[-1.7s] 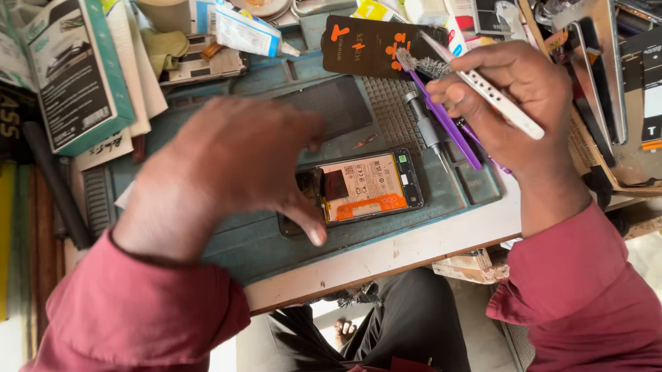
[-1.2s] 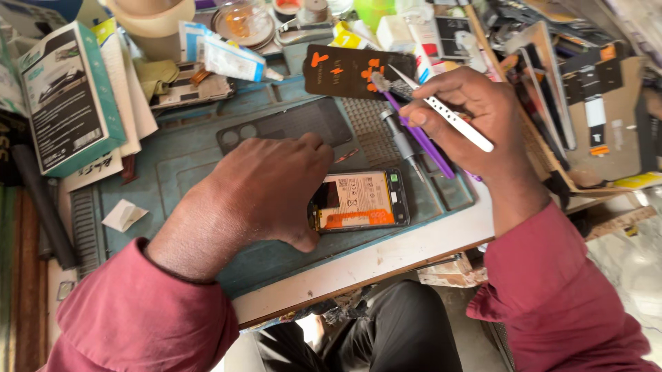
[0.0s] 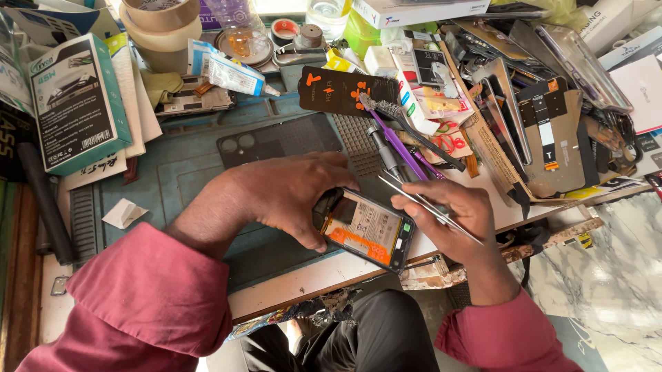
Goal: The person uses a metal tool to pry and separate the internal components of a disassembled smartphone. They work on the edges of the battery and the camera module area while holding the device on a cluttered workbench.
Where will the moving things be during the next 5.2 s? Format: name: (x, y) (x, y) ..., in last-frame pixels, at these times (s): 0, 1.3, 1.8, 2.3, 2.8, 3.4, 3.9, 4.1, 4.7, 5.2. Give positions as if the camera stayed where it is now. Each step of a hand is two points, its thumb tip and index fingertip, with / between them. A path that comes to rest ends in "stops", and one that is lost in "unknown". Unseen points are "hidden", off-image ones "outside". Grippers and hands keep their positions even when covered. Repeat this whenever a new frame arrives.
metal tweezers: (431, 210) (435, 224) (434, 223) (437, 222) (438, 222) (434, 224) (435, 225) (431, 224) (415, 221) (425, 216)
left hand: (315, 248)/(353, 197) (311, 239)/(339, 184) (314, 240)/(338, 186) (311, 240)/(338, 184) (314, 239)/(338, 182) (313, 239)/(338, 181) (313, 238)/(337, 183) (313, 238)/(338, 182) (310, 238)/(340, 184) (309, 240)/(335, 187)
right hand: (410, 206)/(407, 186) (410, 222)/(408, 212) (412, 221)/(409, 210) (412, 222)/(409, 212) (412, 220)/(410, 211) (409, 223)/(408, 211) (410, 223)/(408, 211) (411, 222)/(408, 211) (395, 219)/(392, 208) (398, 215)/(399, 207)

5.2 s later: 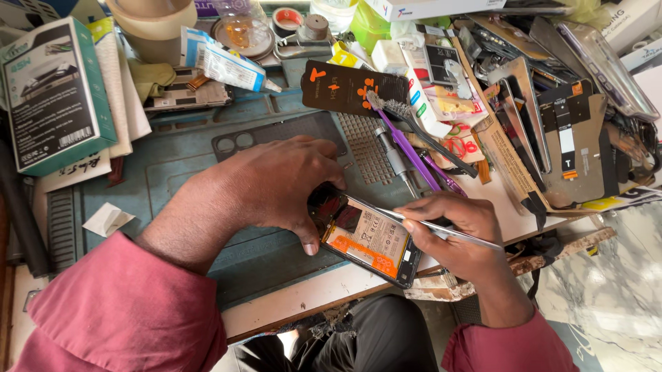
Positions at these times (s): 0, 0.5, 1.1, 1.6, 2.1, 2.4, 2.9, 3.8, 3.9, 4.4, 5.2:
opened smartphone with exposed battery: (363, 234) (367, 234) (370, 234) (371, 233) (369, 232) (369, 231) (369, 231) (370, 235) (370, 235) (380, 231) (380, 231)
metal tweezers: (438, 228) (437, 230) (432, 227) (438, 228) (438, 229) (438, 228) (440, 229) (436, 231) (426, 228) (450, 224) (475, 216)
left hand: (311, 253)/(340, 194) (309, 252)/(338, 197) (312, 253)/(338, 196) (312, 253)/(343, 190) (312, 253)/(343, 189) (313, 253)/(344, 189) (313, 254)/(343, 188) (310, 254)/(344, 190) (311, 254)/(345, 190) (381, 219)/(381, 187) (378, 245)/(358, 234)
right hand: (408, 226)/(409, 218) (409, 228)/(408, 219) (409, 225)/(409, 219) (409, 226)/(409, 218) (409, 226)/(409, 218) (408, 227)/(408, 219) (408, 228)/(410, 218) (404, 228)/(407, 219) (402, 227)/(405, 217) (419, 219)/(424, 210) (450, 212)/(452, 198)

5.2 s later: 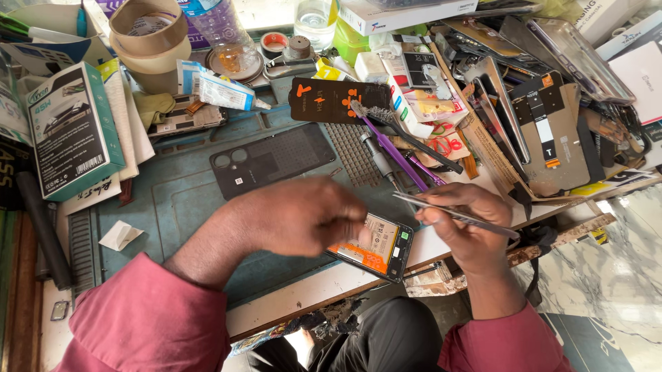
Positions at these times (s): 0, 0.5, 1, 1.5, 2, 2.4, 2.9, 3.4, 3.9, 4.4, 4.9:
opened smartphone with exposed battery: (357, 238) (357, 238) (357, 238) (345, 234) (343, 238) (344, 237) (344, 236) (344, 234) stops
metal tweezers: (455, 215) (445, 217) (427, 221) (416, 223) (396, 215) (398, 214) (394, 215) (389, 211) (405, 205) (368, 194) (360, 187)
left hand: (363, 249)/(345, 240) (369, 329)/(372, 302) (297, 254)/(308, 192) (279, 237)/(307, 184) (279, 238)/(299, 189) (278, 239)/(303, 181) (278, 237)/(300, 190) (278, 237)/(299, 191) (272, 203)/(252, 192) (277, 212)/(242, 204) (278, 213)/(247, 204)
right hand: (432, 213)/(433, 200) (415, 217)/(419, 205) (398, 223)/(398, 212) (391, 222)/(389, 213) (370, 215)/(371, 205) (371, 213)/(374, 206) (370, 215)/(371, 205) (367, 214)/(367, 204) (374, 204)/(374, 194) (341, 199)/(335, 184) (332, 192)/(329, 183)

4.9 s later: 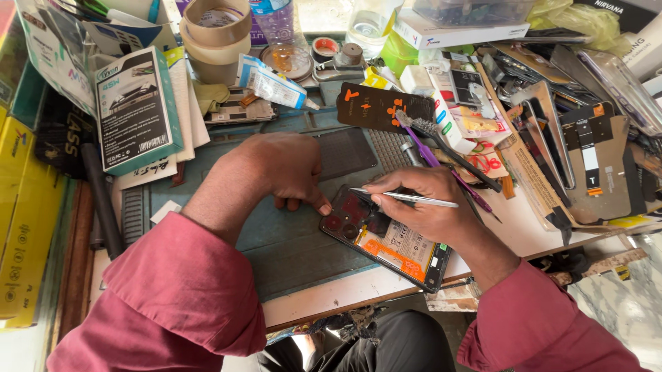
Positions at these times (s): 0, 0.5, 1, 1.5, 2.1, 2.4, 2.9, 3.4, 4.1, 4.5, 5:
opened smartphone with exposed battery: (385, 238) (382, 238) (382, 238) (383, 239) (385, 239) (370, 240) (370, 240) (367, 232) (380, 236) stops
metal tweezers: (404, 197) (399, 200) (403, 198) (397, 196) (396, 199) (380, 235) (372, 245) (415, 264) (447, 298) (439, 298) (432, 293)
right hand: (376, 200)/(375, 191) (374, 202)/(375, 192) (377, 199)/(377, 190) (373, 199)/(375, 188) (369, 203)/(370, 191) (351, 230)/(350, 217) (347, 244)/(340, 231) (387, 270)/(376, 257) (415, 294)/(416, 282) (406, 291)/(411, 281) (401, 286)/(405, 276)

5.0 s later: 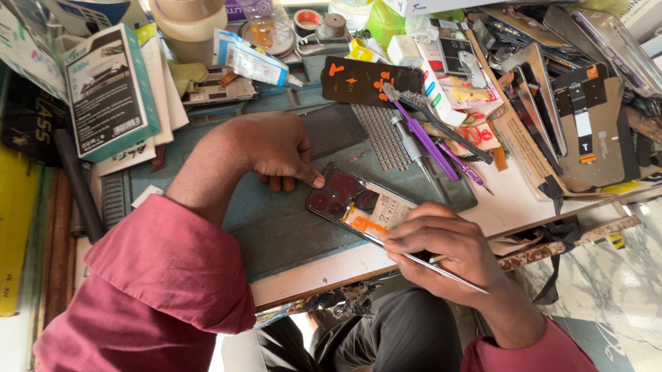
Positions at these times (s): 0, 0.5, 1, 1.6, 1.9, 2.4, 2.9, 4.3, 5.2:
metal tweezers: (425, 263) (432, 266) (429, 264) (423, 263) (421, 262) (409, 258) (439, 264) (447, 267) (476, 281)
left hand: (320, 185)/(294, 182) (319, 186)/(293, 181) (319, 185)/(293, 182) (318, 186)/(293, 183) (318, 187)/(292, 184) (319, 187)/(293, 184) (318, 185)/(291, 182) (319, 185)/(294, 181) (332, 191)/(321, 165)
right hand: (394, 258)/(398, 248) (396, 259)/(399, 251) (397, 258)/(400, 249) (391, 259)/(395, 250) (390, 258)/(393, 248) (382, 255)/(387, 245) (403, 262)/(405, 252) (410, 265)/(412, 255) (436, 275)/(440, 266)

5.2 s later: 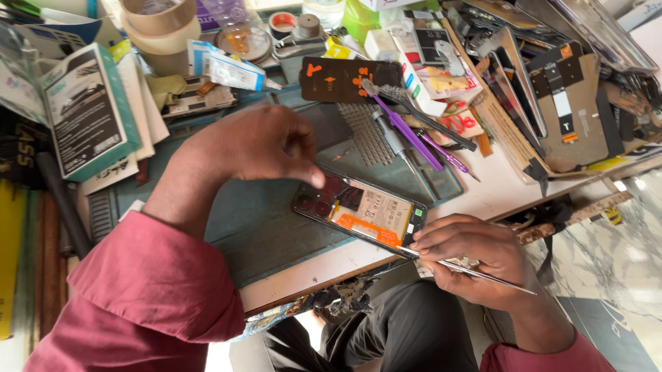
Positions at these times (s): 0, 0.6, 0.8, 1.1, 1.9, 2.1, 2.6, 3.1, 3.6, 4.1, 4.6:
opened smartphone with exposed battery: (359, 211) (366, 209) (365, 208) (364, 208) (364, 209) (364, 209) (367, 208) (365, 207) (361, 204) (356, 198) (354, 187)
metal tweezers: (465, 270) (463, 275) (457, 270) (459, 268) (461, 271) (459, 271) (470, 263) (496, 268) (517, 271) (523, 252) (498, 245)
left hand: (318, 190)/(305, 165) (322, 233)/(347, 176) (321, 233)/(346, 176) (320, 233)/(345, 173) (321, 233)/(345, 175) (321, 233)/(344, 174) (322, 232)/(345, 173) (319, 233)/(349, 173) (329, 241)/(348, 171) (349, 240)/(369, 169) (358, 228)/(350, 157)
right hand: (426, 266)/(430, 257) (421, 269)/(426, 261) (421, 268)/(423, 259) (424, 270)/(422, 259) (425, 272)/(422, 260) (425, 272)/(423, 261) (436, 268)/(435, 253) (461, 258)/(456, 240) (514, 253)/(452, 236) (564, 243)/(466, 233) (465, 225)/(457, 203)

